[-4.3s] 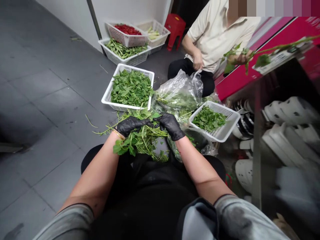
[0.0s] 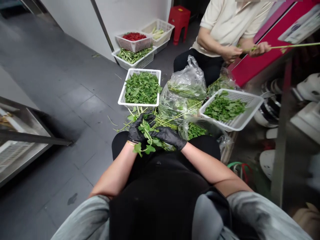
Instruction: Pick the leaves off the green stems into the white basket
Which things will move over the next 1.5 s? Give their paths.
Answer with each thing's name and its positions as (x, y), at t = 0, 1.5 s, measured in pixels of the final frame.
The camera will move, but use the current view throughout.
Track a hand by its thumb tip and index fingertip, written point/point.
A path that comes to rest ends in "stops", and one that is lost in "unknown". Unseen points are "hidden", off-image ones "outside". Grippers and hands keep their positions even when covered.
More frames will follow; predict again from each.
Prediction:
bunch of leafy green stems: (146, 133) (157, 141)
left hand: (144, 116)/(149, 112) (141, 122)/(144, 124)
right hand: (153, 134)/(151, 134) (182, 134)/(178, 135)

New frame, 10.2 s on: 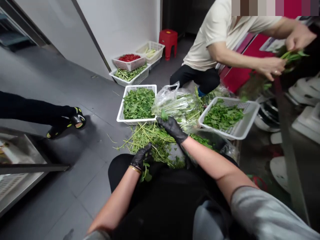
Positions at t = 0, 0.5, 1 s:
bunch of leafy green stems: (146, 168) (144, 152) (153, 151)
left hand: (152, 143)/(152, 149) (141, 135)/(151, 140) (148, 133)/(150, 135)
right hand: (157, 120)/(156, 123) (146, 82)/(143, 89) (153, 147)/(157, 152)

